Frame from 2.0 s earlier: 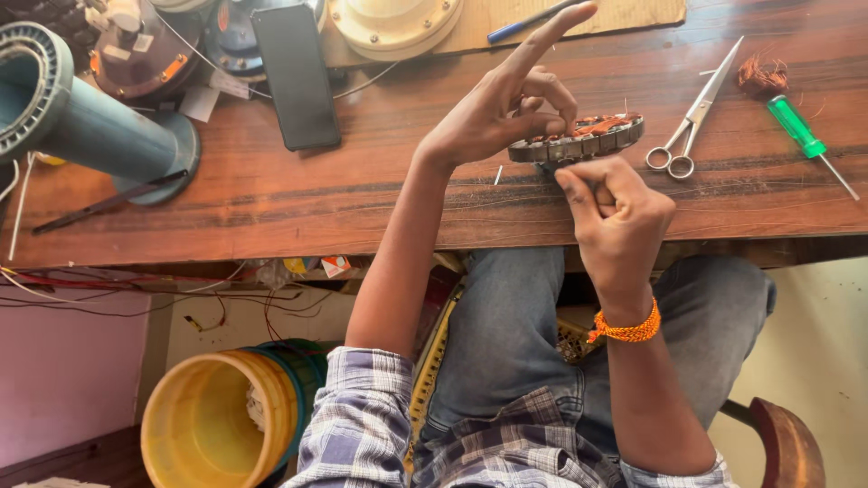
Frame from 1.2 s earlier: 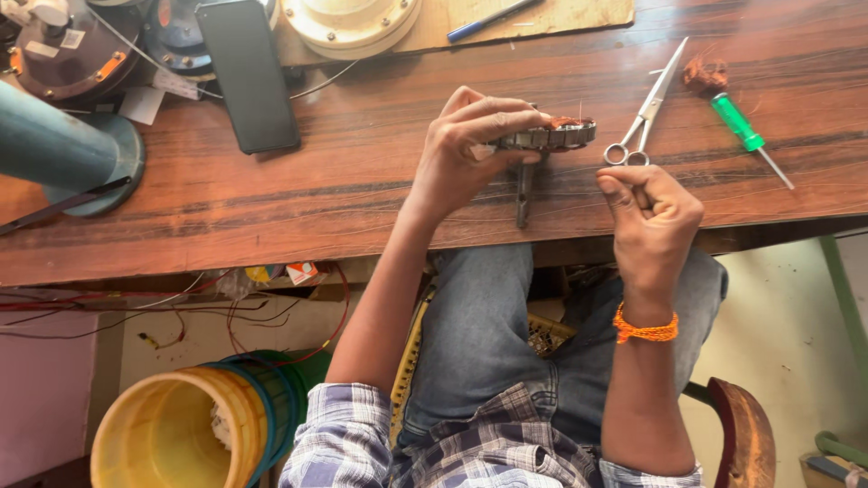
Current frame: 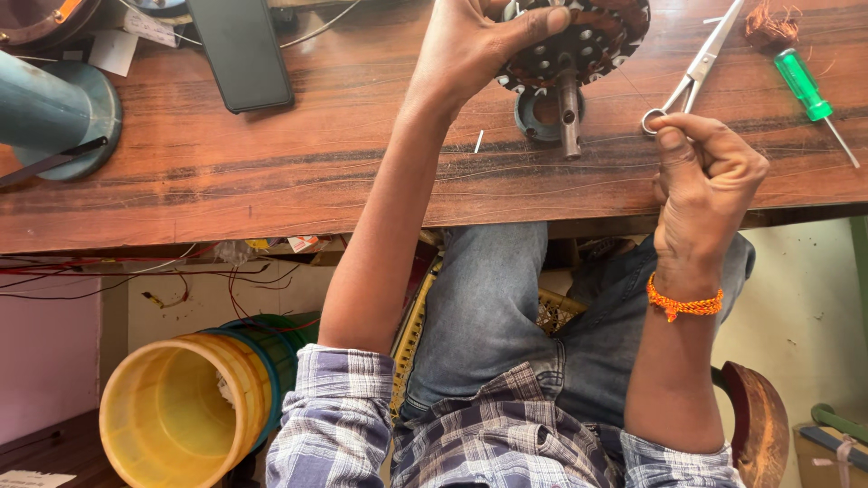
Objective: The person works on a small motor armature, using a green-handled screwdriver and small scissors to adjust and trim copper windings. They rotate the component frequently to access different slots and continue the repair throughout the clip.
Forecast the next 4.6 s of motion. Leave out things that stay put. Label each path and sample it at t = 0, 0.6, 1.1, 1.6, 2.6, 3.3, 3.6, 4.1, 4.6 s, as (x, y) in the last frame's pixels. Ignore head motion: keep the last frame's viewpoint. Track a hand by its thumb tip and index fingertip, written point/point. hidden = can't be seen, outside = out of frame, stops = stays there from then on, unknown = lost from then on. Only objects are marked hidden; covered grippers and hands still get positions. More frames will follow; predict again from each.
round motor armature with copper windings: (570, 37) (571, 42) (575, 69) (579, 100) (586, 98) (581, 95) (578, 95) (593, 98) (573, 100)
left hand: (560, 23)/(540, 14) (564, 40)/outside (560, 91)/(564, 39) (563, 129)/(574, 78) (603, 130)/(594, 45) (578, 83)/outside (563, 86)/outside (606, 130)/(628, 61) (590, 124)/(597, 82)
right hand: (659, 125)/(658, 124) (689, 132)/(674, 135) (629, 155)/(609, 128) (658, 145)/(665, 141) (629, 7)/(643, 3) (574, 134)/(592, 138) (567, 136)/(580, 139) (621, 151)/(620, 154) (700, 105)/(715, 108)

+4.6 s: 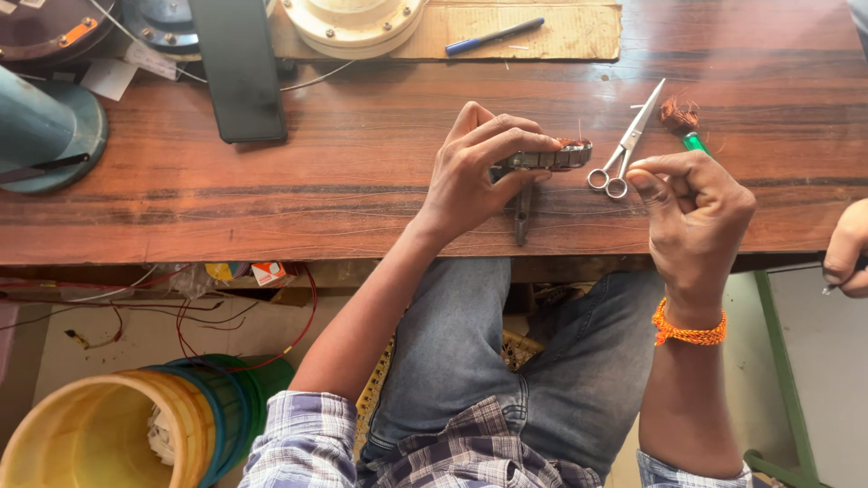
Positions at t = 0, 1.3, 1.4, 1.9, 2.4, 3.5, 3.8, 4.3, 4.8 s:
left hand: (547, 176)/(553, 143) (526, 139)/(524, 26) (528, 139)/(532, 26) (554, 174)/(559, 140) (557, 174)/(548, 143) (524, 149)/(529, 45) (521, 148)/(527, 47) (541, 187)/(553, 126) (553, 177)/(551, 146)
right hand: (631, 167)/(641, 171) (521, 175)/(528, 177) (517, 183)/(524, 187) (611, 178)/(617, 181) (584, 131)/(591, 124) (523, 182)/(531, 185) (519, 189)/(525, 188) (543, 208)/(545, 211) (606, 164)/(612, 163)

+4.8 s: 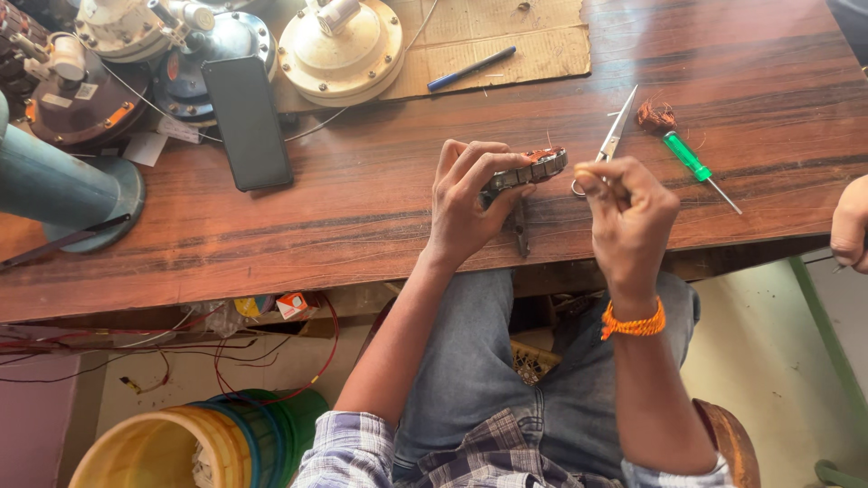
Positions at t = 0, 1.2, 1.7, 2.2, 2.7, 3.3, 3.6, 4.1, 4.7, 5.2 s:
left hand: (531, 188)/(523, 159) (510, 164)/(490, 59) (499, 166)/(496, 82) (538, 190)/(533, 150) (542, 183)/(528, 157) (542, 185)/(526, 156) (543, 181)/(526, 155) (546, 181)/(529, 155) (509, 162)/(520, 105) (515, 179)/(521, 142)
right hand: (578, 169)/(584, 168) (513, 172)/(521, 169) (517, 205)/(522, 203) (587, 199)/(596, 199) (576, 125)/(588, 130) (541, 110)/(550, 108) (561, 119)/(572, 116) (561, 99)/(572, 101) (532, 154)/(541, 148) (548, 223)/(545, 224)

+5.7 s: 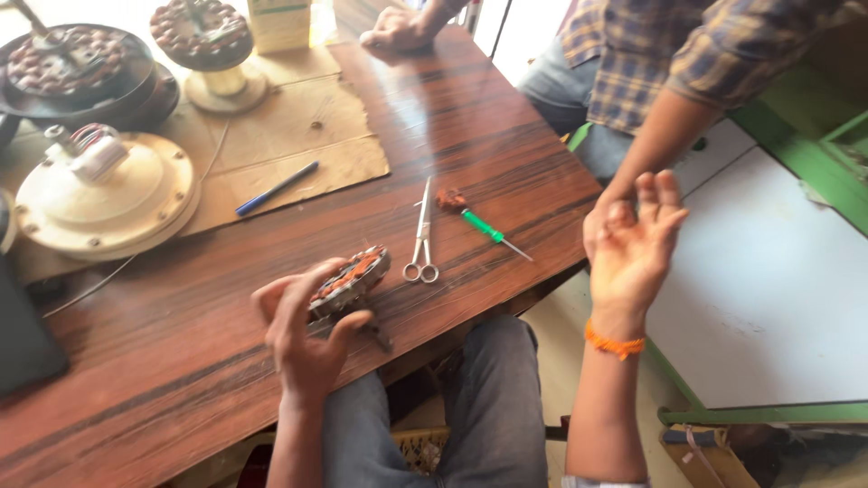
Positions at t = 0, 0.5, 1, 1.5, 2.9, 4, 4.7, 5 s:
left hand: (365, 310)/(333, 273) (239, 354)/(289, 320) (201, 339)/(266, 314) (188, 344)/(257, 315) (131, 368)/(188, 361) (146, 384)/(191, 374) (153, 384)/(200, 382) (150, 397)/(208, 365)
right hand: (683, 217)/(659, 182) (476, 220)/(483, 208) (480, 226)/(486, 209) (503, 203)/(502, 205) (512, 180)/(507, 196) (523, 192)/(517, 207) (563, 189)/(552, 198) (537, 204)/(530, 212)

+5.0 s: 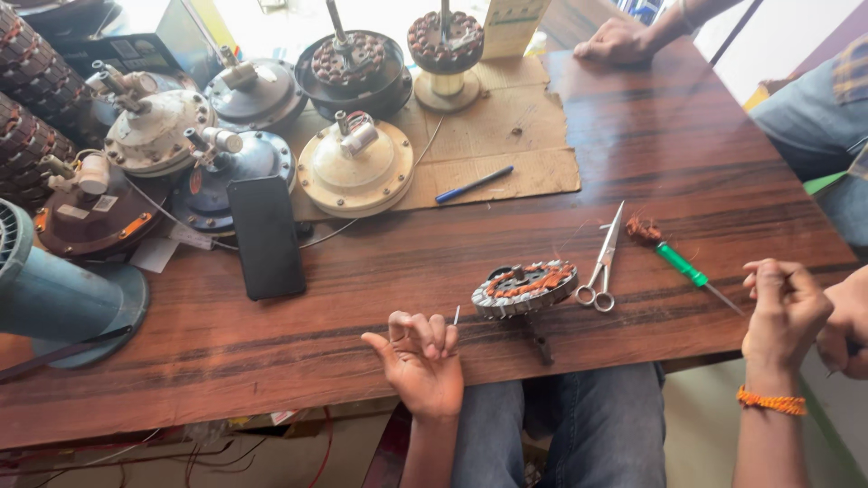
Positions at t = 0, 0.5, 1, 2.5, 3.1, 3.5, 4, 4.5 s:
round motor armature with copper windings: (525, 290) (525, 290) (525, 290) (549, 293) stops
green-handled screwdriver: (696, 277) (696, 277) (696, 277) (677, 303) (647, 309) (617, 336) (649, 324) (617, 294)
left hand: (363, 336)/(409, 327) (393, 315)/(407, 287) (399, 309)/(404, 281) (565, 328)/(564, 283) (559, 324)/(550, 289) (558, 322)/(548, 289) (557, 322)/(543, 278) (556, 318)/(545, 278)
right hand: (765, 262)/(751, 269) (722, 267)/(719, 276) (735, 269)/(734, 272) (700, 312)/(676, 283) (647, 321)/(669, 293) (589, 340)/(606, 312) (600, 319)/(635, 300) (581, 290)/(609, 263)

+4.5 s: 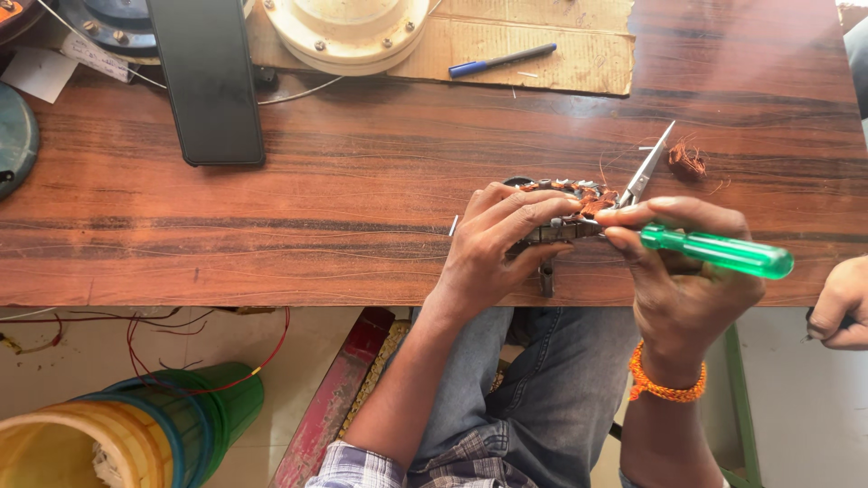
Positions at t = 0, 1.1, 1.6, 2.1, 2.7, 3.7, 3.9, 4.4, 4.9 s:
round motor armature with copper windings: (559, 211) (558, 211) (557, 209) (556, 211) (552, 213) (533, 207) (534, 208) (540, 206) (543, 204)
green-handled screwdriver: (671, 240) (677, 265) (658, 275) (638, 295) (726, 214) (746, 220) stops
left hand: (567, 249)/(570, 201) (565, 249)/(577, 202) (565, 250)/(577, 201) (562, 249)/(575, 203) (564, 256)/(571, 199) (545, 240)/(572, 195) (548, 239)/(563, 196) (551, 236)/(556, 197) (551, 232)/(556, 194)
right hand: (615, 223)/(664, 197) (611, 239)/(639, 223) (604, 252)/(628, 243) (586, 262)/(612, 263) (724, 236)/(743, 214) (503, 254)/(523, 241) (571, 254)/(571, 254) (639, 241)/(619, 238) (581, 143)/(577, 141)

